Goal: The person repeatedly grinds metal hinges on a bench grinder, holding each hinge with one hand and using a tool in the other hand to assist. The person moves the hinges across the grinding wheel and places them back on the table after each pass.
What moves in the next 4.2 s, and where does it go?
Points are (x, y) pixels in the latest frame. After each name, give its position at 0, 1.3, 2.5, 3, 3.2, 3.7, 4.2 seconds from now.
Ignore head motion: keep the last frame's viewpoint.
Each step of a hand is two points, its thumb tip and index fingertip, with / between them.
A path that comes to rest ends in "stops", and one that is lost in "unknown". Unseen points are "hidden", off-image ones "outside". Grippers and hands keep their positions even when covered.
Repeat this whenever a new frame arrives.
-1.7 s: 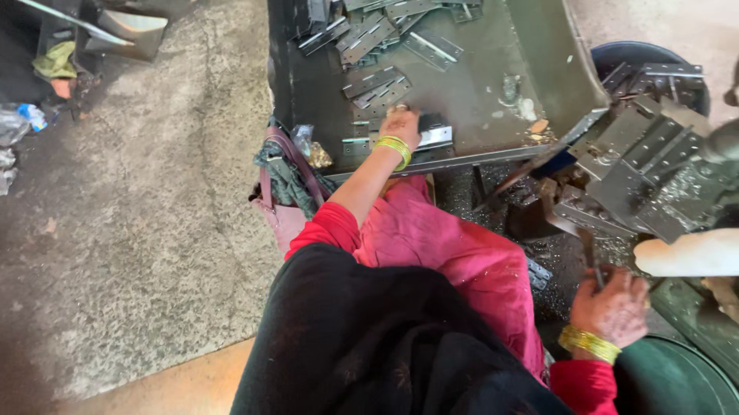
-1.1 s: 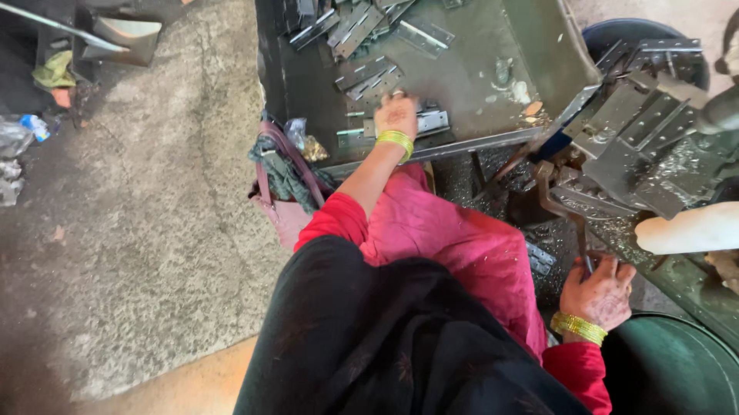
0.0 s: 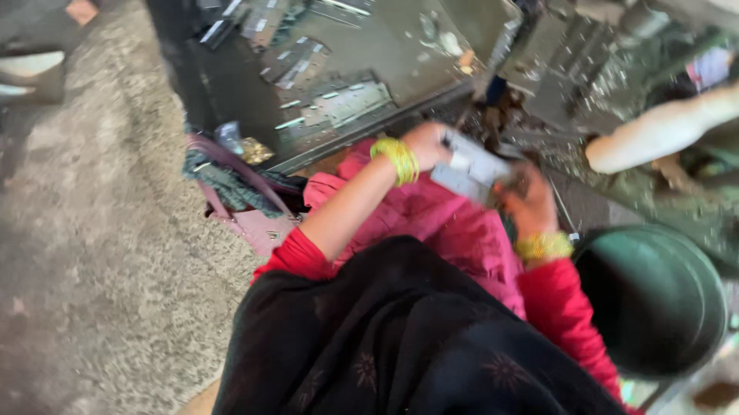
steel butt hinge: (471, 167) (561, 88) hidden hidden (539, 115) (565, 104) (555, 92)
bent metal lever handle: hidden (541, 198) (524, 201) (534, 198) (542, 178) (542, 183) (524, 202)
left hand: (475, 163)/(479, 149) (552, 111)/(546, 119) unknown
right hand: (504, 185)/(515, 168) (540, 243)/(552, 236) (521, 247)/(536, 239) (532, 236)/(548, 226) (548, 207)/(563, 196) (544, 208)/(557, 194) (522, 233)/(534, 226)

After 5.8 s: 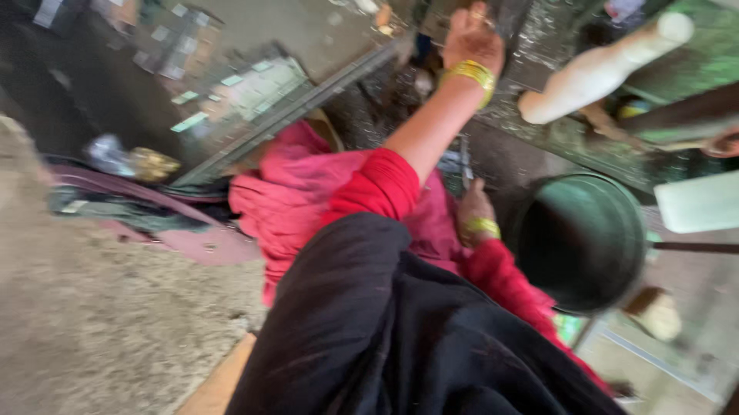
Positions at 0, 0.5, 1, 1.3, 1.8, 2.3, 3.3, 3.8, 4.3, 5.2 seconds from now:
steel butt hinge: hidden hidden (284, 67) (279, 54) (486, 30) (491, 42) (489, 24) hidden hidden hidden
bent metal lever handle: (464, 154) (468, 165) (477, 119) (476, 117) (481, 137) (472, 150) (465, 155) (467, 157) (465, 153) (481, 135)
left hand: (489, 39)/(486, 40) (499, 18)/(497, 30) (269, 65)/(263, 49) (285, 52)/(284, 42) (477, 49)/(490, 24) (479, 64)/(476, 64) (488, 42)/(488, 28) unknown
right hand: (469, 191)/(477, 183) (460, 187)/(472, 178) (489, 151)/(506, 138) (490, 150)/(503, 135) (487, 161)/(505, 152) (468, 182)/(483, 178) (462, 183)/(475, 183) (460, 185)/(476, 189) (459, 182)/(472, 186) (497, 143)/(510, 133)

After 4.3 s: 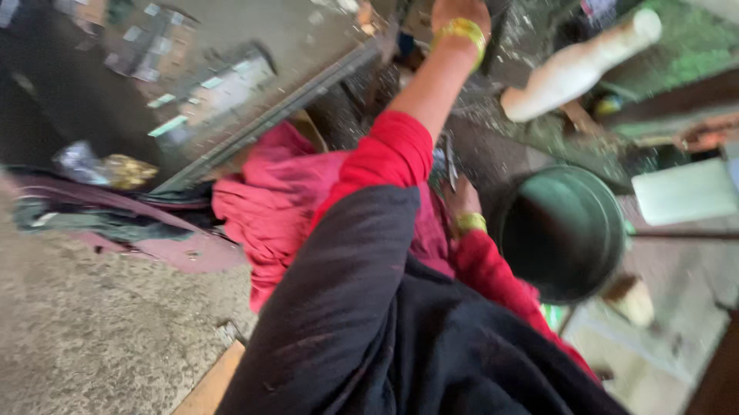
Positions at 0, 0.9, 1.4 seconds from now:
bent metal lever handle: (448, 150) (464, 132) (460, 140)
left hand: (479, 13)/(476, 17) (510, 48)/(515, 26) (455, 87)/(460, 68)
right hand: (444, 179)/(456, 183) (479, 139)/(492, 130) (454, 153)/(472, 140)

